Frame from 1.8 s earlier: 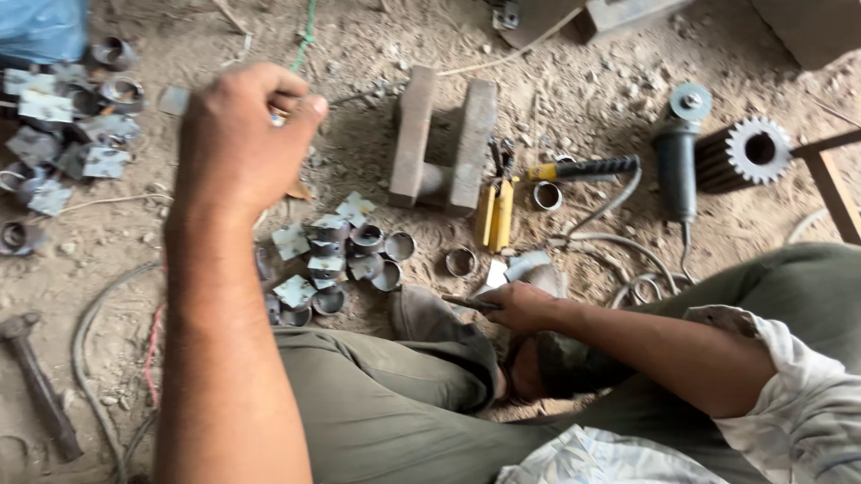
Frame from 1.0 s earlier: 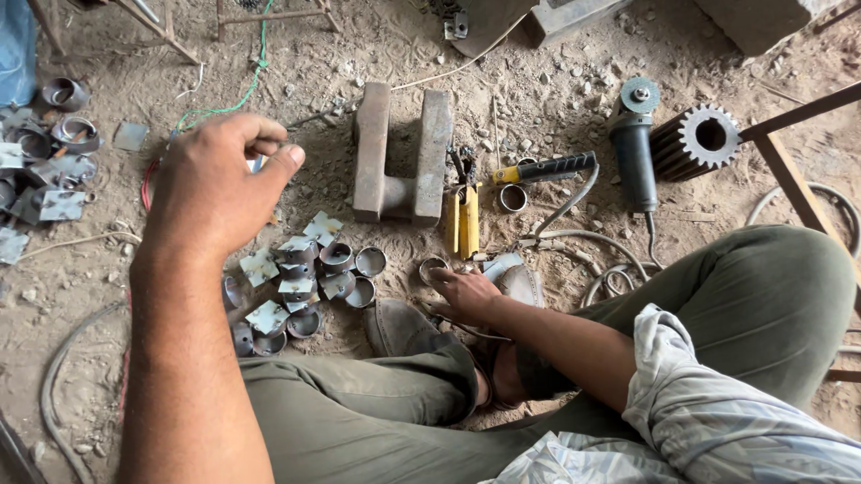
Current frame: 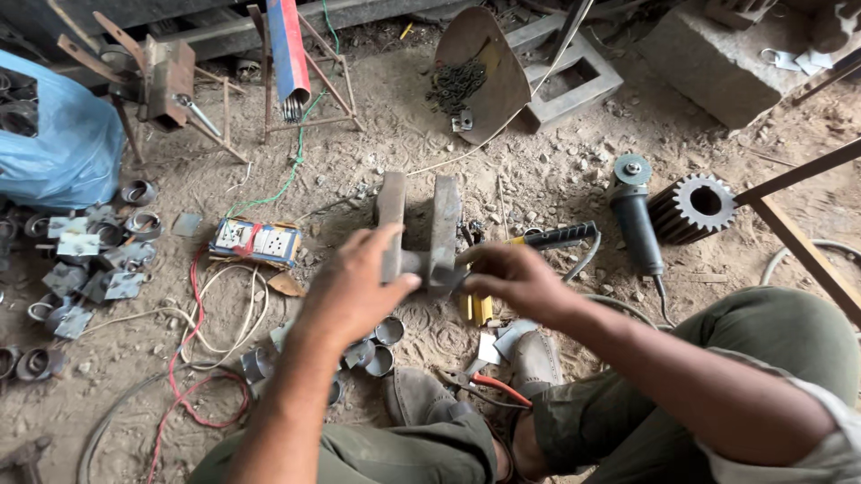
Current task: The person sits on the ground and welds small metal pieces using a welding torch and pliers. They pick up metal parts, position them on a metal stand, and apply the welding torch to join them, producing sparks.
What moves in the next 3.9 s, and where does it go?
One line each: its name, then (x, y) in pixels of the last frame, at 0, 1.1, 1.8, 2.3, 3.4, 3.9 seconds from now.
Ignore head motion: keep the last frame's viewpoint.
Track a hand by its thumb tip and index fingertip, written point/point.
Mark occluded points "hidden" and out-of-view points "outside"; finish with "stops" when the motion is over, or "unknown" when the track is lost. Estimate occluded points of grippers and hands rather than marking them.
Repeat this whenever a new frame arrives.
short steel pipe ring: (449, 276) (483, 251) (486, 265) (489, 261) (442, 257) (439, 260)
left hand: (417, 282)/(393, 222) (489, 276)/(467, 242) (498, 275)/(470, 273) (472, 254)/(477, 265) (335, 220)/(314, 200) (342, 220)/(326, 204)
right hand: (468, 287)/(457, 272) (515, 283)/(515, 209) (490, 298)/(493, 242) (489, 312)/(511, 227) (444, 276)/(445, 236) (460, 264)/(471, 237)

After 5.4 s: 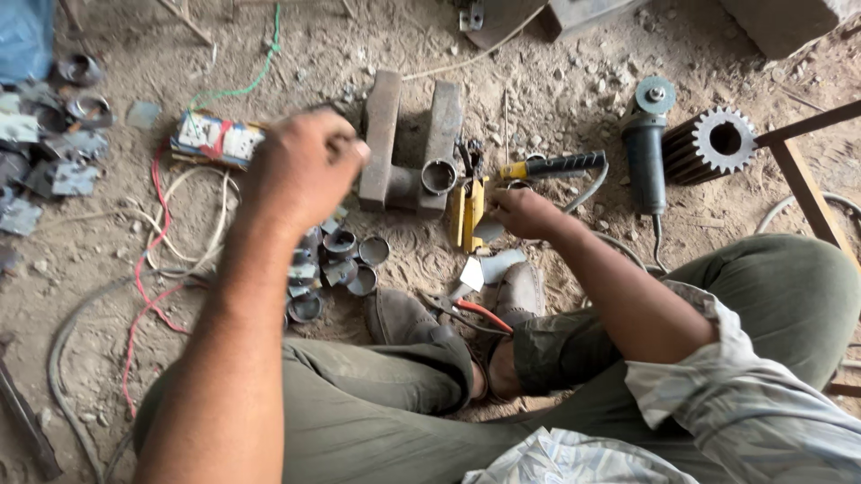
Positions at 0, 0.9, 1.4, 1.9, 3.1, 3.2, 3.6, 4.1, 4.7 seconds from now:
small square metal plate: (490, 230) (442, 155) (440, 180) (440, 179) (444, 179) (443, 178) (442, 179) (437, 181) (435, 184)
left hand: (365, 152)/(352, 144) (420, 160)/(421, 160) (388, 146)/(352, 91) (385, 146)/(353, 97) (384, 149)/(354, 105) (384, 147)/(355, 104) (384, 148)/(357, 107) (380, 146)/(356, 110) (382, 150)/(358, 118)
right hand: (489, 213)/(489, 212) (439, 198)/(454, 136) (447, 206)/(445, 167) (448, 207)/(453, 166) (451, 206)/(455, 169) (451, 206)/(455, 168) (448, 207)/(454, 171) stops

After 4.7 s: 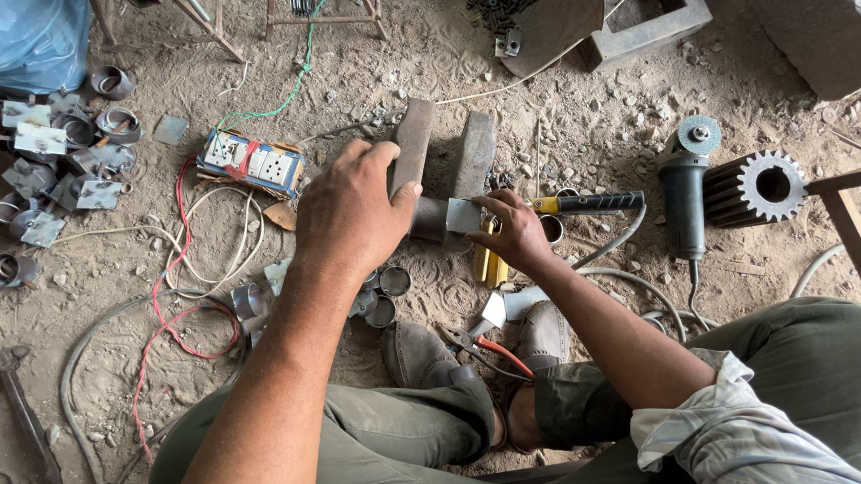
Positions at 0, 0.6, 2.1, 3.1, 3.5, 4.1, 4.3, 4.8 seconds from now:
orange-handled pliers: (483, 348) (483, 348) (483, 348) (483, 348) (472, 347) (488, 335) (475, 267) (423, 218)
left hand: (413, 190)/(389, 154) (413, 190)/(390, 156) (414, 191)/(391, 160) (413, 192)/(391, 160) (413, 190)/(392, 161) (424, 238)/(388, 240) (468, 240)/(436, 270) (431, 204)/(423, 226)
right hand: (469, 240)/(475, 198) (468, 239)/(476, 198) (469, 239)/(475, 198) (472, 245)/(483, 192) (480, 380)/(478, 341) (478, 315)/(507, 330) (481, 260)/(482, 284) (504, 260)/(490, 233)

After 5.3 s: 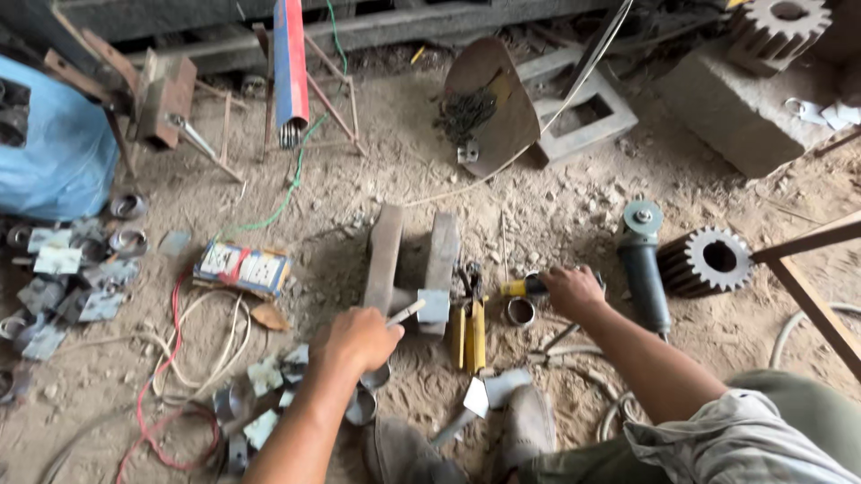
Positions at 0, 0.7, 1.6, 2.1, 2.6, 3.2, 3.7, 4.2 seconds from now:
orange-handled pliers: (398, 317) (402, 321) (408, 306) stops
yellow and black welding electrode holder: (541, 284) (578, 206) (518, 308) (516, 314) (517, 316) stops
left hand: (402, 329)/(379, 331) (413, 317)/(392, 318) (415, 320)/(394, 332) (415, 324)/(391, 347) (417, 324)/(393, 341) (417, 324)/(391, 347) stops
right hand: (556, 294)/(543, 278) (583, 206)/(570, 204) (496, 350)/(512, 311) (495, 357)/(513, 325) (500, 361)/(517, 327) (503, 368)/(521, 331) stops

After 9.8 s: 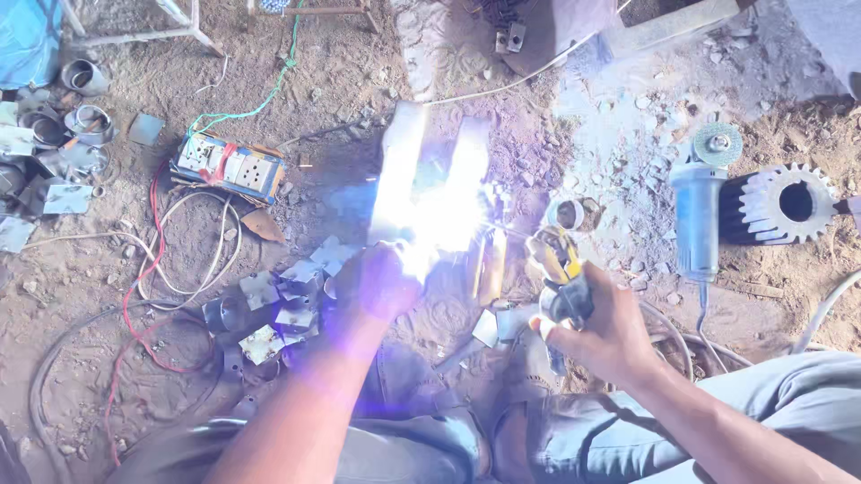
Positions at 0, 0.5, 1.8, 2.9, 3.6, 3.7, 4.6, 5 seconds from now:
yellow and black welding electrode holder: (562, 276) (578, 275) (545, 349) (579, 321) (554, 343) (554, 344) (571, 333) (590, 300)
left hand: (426, 244)/(413, 252) (431, 256)/(400, 266) (425, 250)/(393, 262) (430, 258)/(395, 274) (430, 261)/(393, 268) (429, 260)/(393, 269) (430, 260)/(397, 264) (435, 260)/(403, 278)
right hand: (536, 322)/(561, 272) (543, 324)/(572, 288) (534, 381)/(545, 333) (557, 357)/(581, 326) (538, 377)/(555, 334) (538, 377)/(554, 331) (550, 365)/(576, 330) (560, 338)/(583, 321)

